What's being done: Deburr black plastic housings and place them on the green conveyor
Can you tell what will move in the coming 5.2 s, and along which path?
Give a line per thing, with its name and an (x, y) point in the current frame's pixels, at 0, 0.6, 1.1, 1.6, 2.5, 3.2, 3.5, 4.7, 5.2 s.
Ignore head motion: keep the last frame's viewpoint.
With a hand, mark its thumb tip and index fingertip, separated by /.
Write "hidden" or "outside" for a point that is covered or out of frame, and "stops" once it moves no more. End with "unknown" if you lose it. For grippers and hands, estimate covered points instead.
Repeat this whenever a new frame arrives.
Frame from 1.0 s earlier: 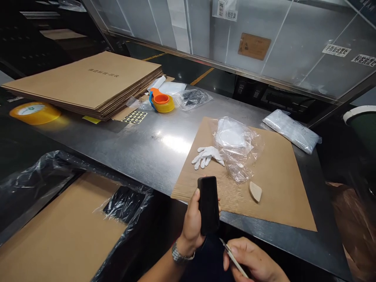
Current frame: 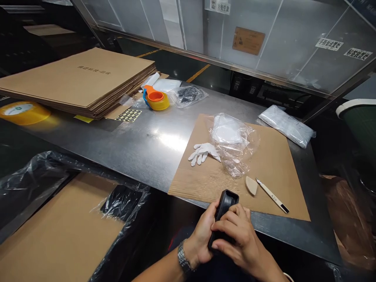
black plastic housing: (224, 217) (226, 235) (225, 229) (217, 221) (227, 216) (229, 226) (236, 227) (236, 232) (235, 234)
left hand: (223, 200)/(232, 211) (223, 208)/(239, 233) (221, 204)/(232, 215) (212, 199)/(225, 212) (222, 208)/(224, 193) (228, 214)/(235, 212) (224, 231)/(235, 222) (227, 243)/(237, 230) (229, 240)/(237, 232)
right hand: (211, 244)/(211, 230) (235, 201)/(230, 202) (235, 203)/(229, 199) (222, 244)/(227, 202) (227, 217)/(230, 194) (235, 204)/(235, 198) (243, 204)/(242, 198) (241, 214)/(244, 204) (240, 215)/(243, 205)

